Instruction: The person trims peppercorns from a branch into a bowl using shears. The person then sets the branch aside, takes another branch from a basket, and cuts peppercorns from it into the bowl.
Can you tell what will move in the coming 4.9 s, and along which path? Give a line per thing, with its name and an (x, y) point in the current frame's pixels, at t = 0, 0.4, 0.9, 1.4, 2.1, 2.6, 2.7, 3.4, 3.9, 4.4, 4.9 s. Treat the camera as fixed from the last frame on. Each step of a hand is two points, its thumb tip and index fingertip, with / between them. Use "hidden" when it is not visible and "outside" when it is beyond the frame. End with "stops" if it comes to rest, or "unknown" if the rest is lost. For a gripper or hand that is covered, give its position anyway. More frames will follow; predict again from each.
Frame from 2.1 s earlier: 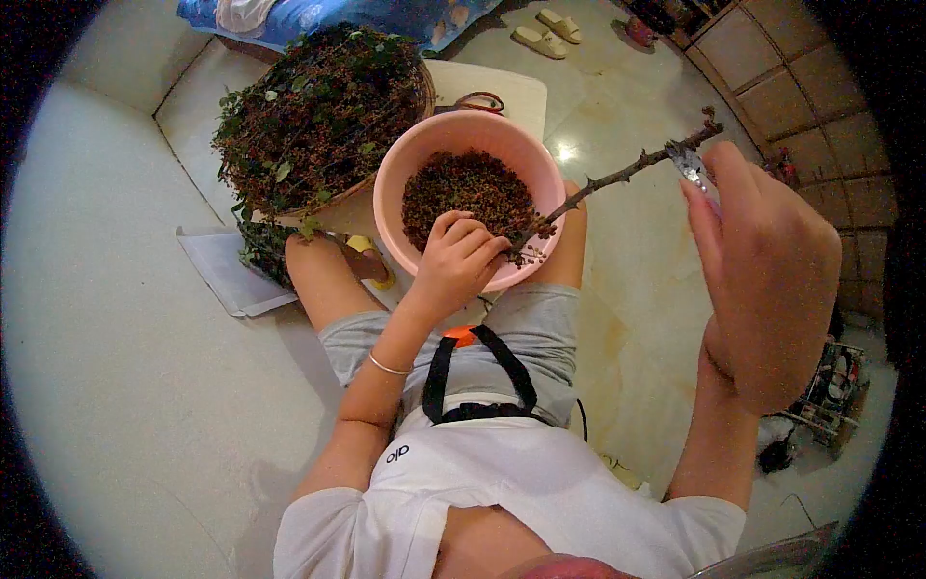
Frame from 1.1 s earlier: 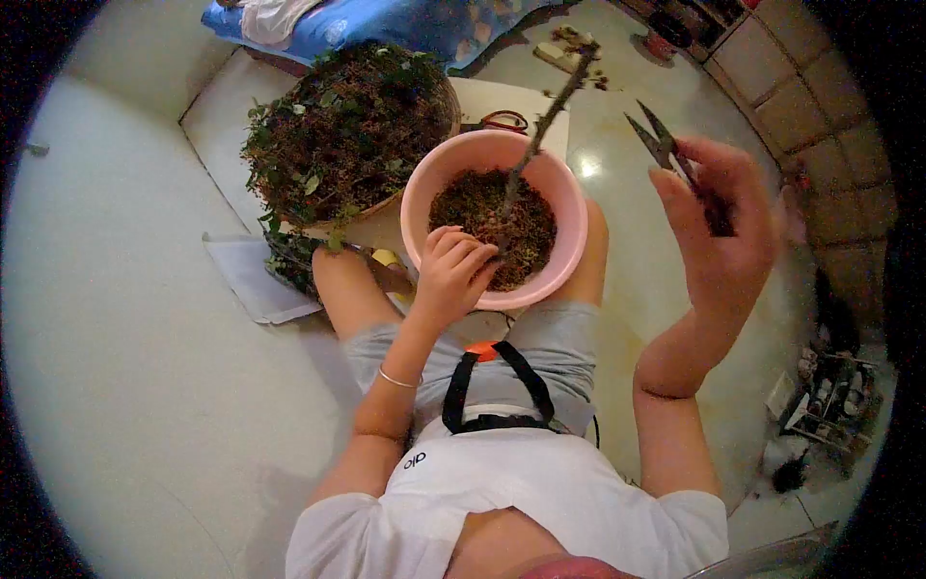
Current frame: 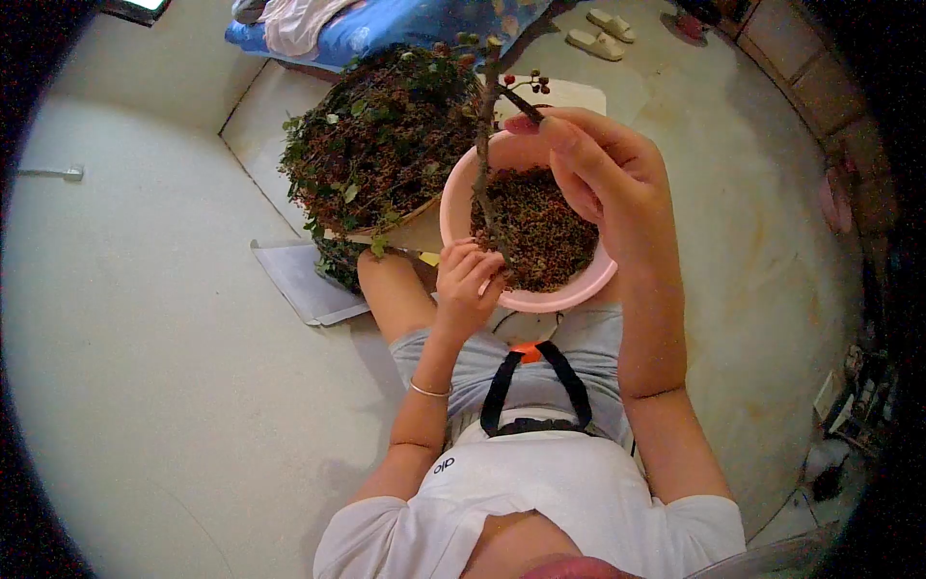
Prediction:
thorny peppercorn branch: (482, 171) (487, 164) (501, 165) (541, 233) (561, 251) (564, 250) (559, 248) (554, 244) (552, 241) (553, 242) (540, 204)
small metal shears: (532, 114) (536, 116) (604, 95) (672, 128) (703, 185) (666, 183) (629, 194) (582, 221) (614, 232) (609, 217) (588, 137)
left hand: (497, 273)/(497, 256) (497, 270)/(497, 257) (500, 270)/(499, 258) (501, 301)/(498, 290) (507, 297)/(504, 289) (505, 298)/(504, 291) (505, 298)/(503, 289) (506, 300)/(502, 294) (504, 298)/(500, 293) (504, 299)/(500, 293) (502, 290)/(500, 283)
right hand: (561, 128)/(515, 129) (554, 130)/(521, 132) (622, 97)/(586, 92) (688, 171)/(668, 94) (702, 249)/(707, 168) (691, 227)/(695, 154) (690, 230)/(692, 155) (649, 233)/(688, 219) (664, 287)/(674, 211) (655, 240)/(665, 187) (637, 125)/(630, 133)

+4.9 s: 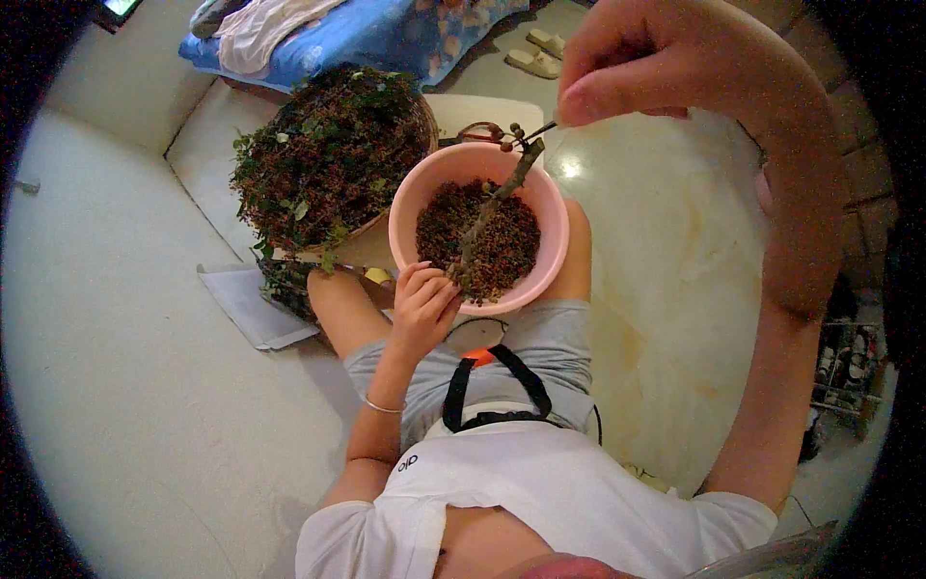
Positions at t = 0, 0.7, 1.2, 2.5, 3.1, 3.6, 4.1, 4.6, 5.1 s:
thorny peppercorn branch: (488, 210) (480, 207) (354, 159) (410, 185) (390, 180) (355, 234) (376, 238) (384, 241) (391, 229)
small metal shears: (551, 126) (566, 107) (505, 94) (420, 168) (435, 181) (420, 224) (421, 247) (415, 244) (438, 224)
left hand: (456, 291)/(454, 284) (455, 289)/(456, 275) (391, 239)/(397, 218) (426, 251)/(422, 246) (386, 232)/(388, 213) (424, 250)/(413, 240) (434, 256)/(431, 243) (442, 249)/(431, 241) (441, 241)/(427, 234)
right hand: (587, 113)/(578, 126) (582, 108)/(569, 103) (524, 85)/(487, 101) (396, 189)/(400, 153) (413, 200)/(421, 169) (409, 236)/(409, 206) (429, 259)/(419, 235) (429, 257)/(416, 233) (442, 231)/(434, 212)

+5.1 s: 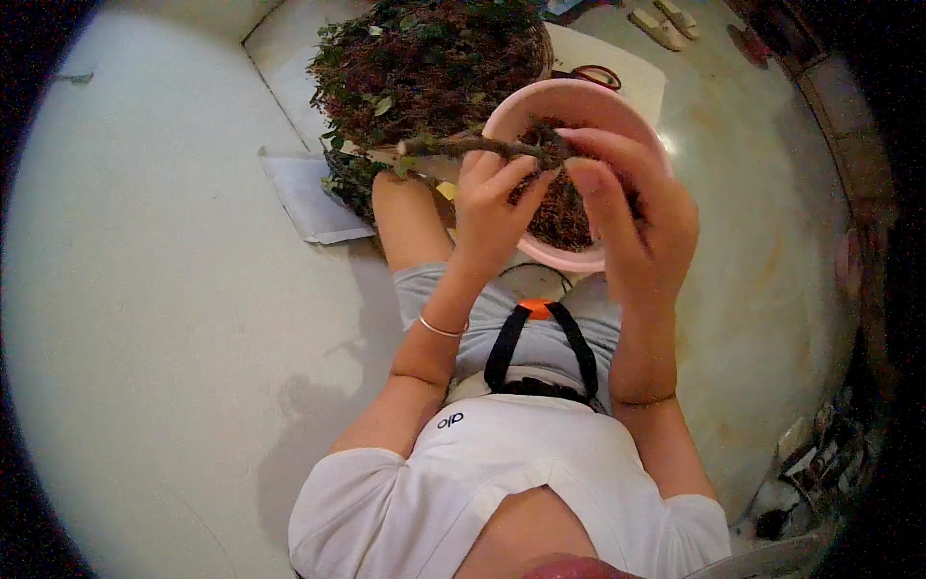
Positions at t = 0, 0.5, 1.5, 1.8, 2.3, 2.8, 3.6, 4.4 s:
thorny peppercorn branch: (489, 145) (483, 153) (496, 211) (515, 228) (500, 214) (491, 204) (487, 206) (512, 236)
small metal shears: (569, 155) (610, 193) (586, 212) (593, 212) (597, 210) (600, 206) (603, 197) (626, 214)
left hand: (544, 175)/(530, 163) (544, 176)/(528, 165) (551, 199)/(551, 184) (565, 203)/(563, 190) (559, 202)/(557, 188) (558, 196)/(556, 186) (563, 197)/(566, 181) (582, 209)/(591, 197)
right hand: (573, 166)/(567, 139) (610, 195)/(604, 181) (597, 228)/(598, 216) (604, 226)/(608, 215) (595, 217)/(607, 203) (594, 212)/(615, 201) (621, 200)/(627, 195) (639, 227)/(650, 217)

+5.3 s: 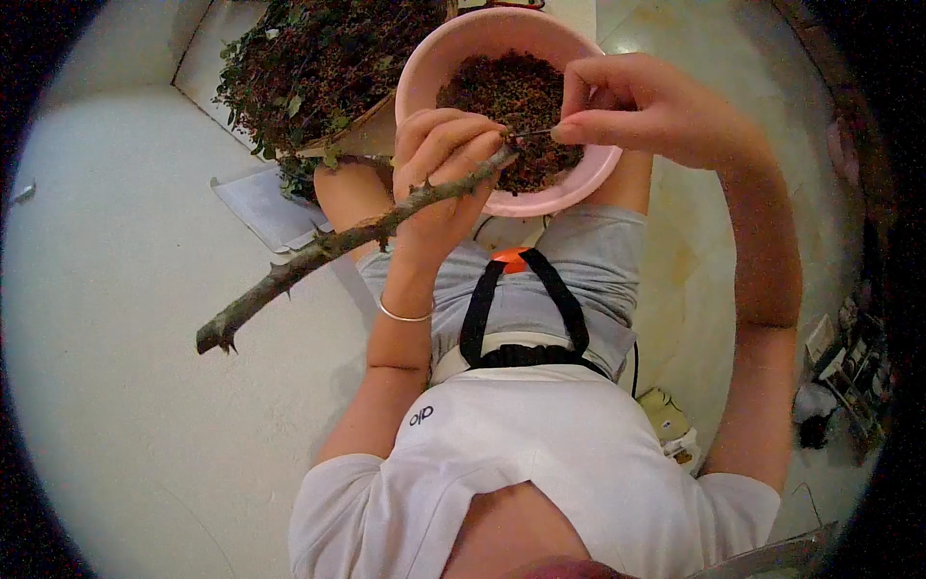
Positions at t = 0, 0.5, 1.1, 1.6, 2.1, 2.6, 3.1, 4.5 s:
thorny peppercorn branch: (420, 200) (401, 196) (370, 176) (340, 78) (361, 58) (371, 92) (470, 65) (470, 56)
small metal shears: (546, 133) (580, 108) (550, 168) (528, 155) (534, 138) (548, 136) (548, 142) (524, 112)
left hand: (500, 147)/(502, 132) (491, 143)/(486, 122) (454, 138)/(441, 116) (430, 106)/(410, 104) (446, 103)/(438, 94) (457, 132)/(449, 107) (480, 113)/(467, 93) (490, 111)/(470, 102)
right hand: (565, 134)/(583, 131) (595, 113)/(590, 118) (562, 174)/(543, 169) (537, 164)/(526, 153) (544, 144)/(530, 140) (560, 141)/(544, 136) (562, 152)/(548, 139) (525, 119)/(544, 104)

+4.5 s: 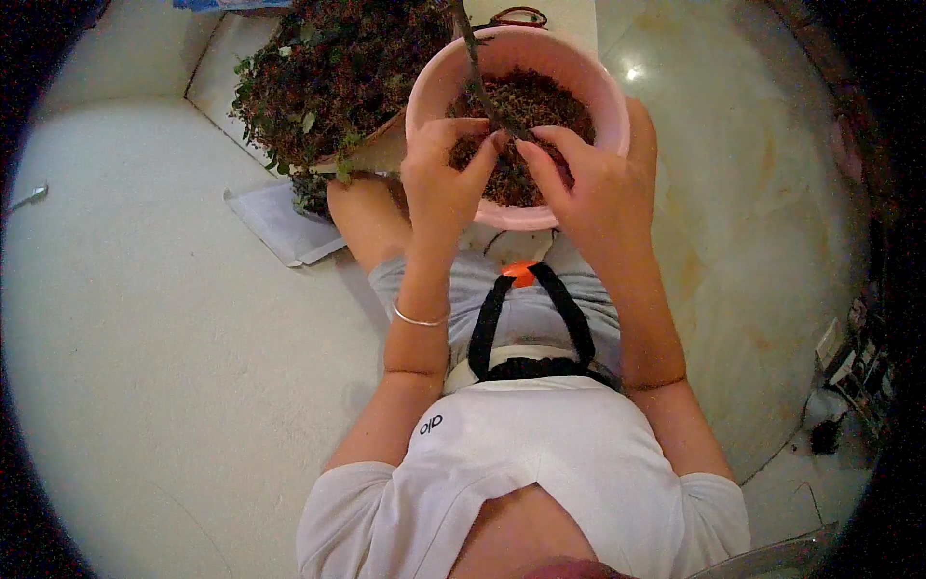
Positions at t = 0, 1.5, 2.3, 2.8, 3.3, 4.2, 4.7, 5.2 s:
thorny peppercorn branch: (477, 84) (483, 71) (473, 67) (477, 67) (473, 66) (468, 63) (464, 61) (477, 65)
small metal shears: (527, 139) (525, 111) (522, 117) (524, 118) (534, 128) (530, 128) (552, 114) (549, 133)
right hand: (527, 146)/(545, 130) (539, 106)/(528, 128) (536, 117)/(523, 121) (542, 108)/(527, 124) (546, 125)/(537, 140) (546, 126)/(528, 144) (567, 116)/(547, 130) (558, 146)/(564, 116)

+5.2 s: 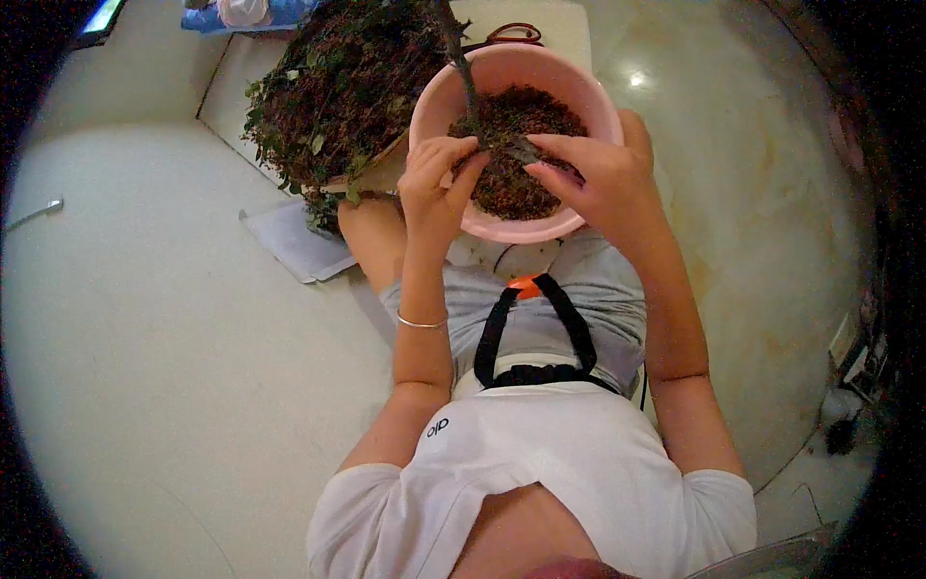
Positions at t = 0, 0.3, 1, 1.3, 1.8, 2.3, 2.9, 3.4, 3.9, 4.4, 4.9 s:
thorny peppercorn branch: (463, 93) (470, 94) (463, 91) (446, 98) (367, 117) (372, 153) (377, 176) (386, 174) (371, 160) (394, 111) (417, 108)
small metal shears: (530, 153) (527, 158) (542, 134) (540, 147) (506, 168) (497, 166) (495, 165) (491, 166) (506, 149) (515, 158) (508, 169)
right hand: (538, 165)/(543, 136) (533, 167)/(535, 140) (546, 144)/(553, 128) (549, 155)/(560, 128) (517, 168)/(522, 164) (508, 165)/(517, 163) (505, 163)/(515, 169) (504, 164)/(517, 155) (518, 150)/(527, 142) (513, 169)/(523, 153) (505, 176)/(512, 163)

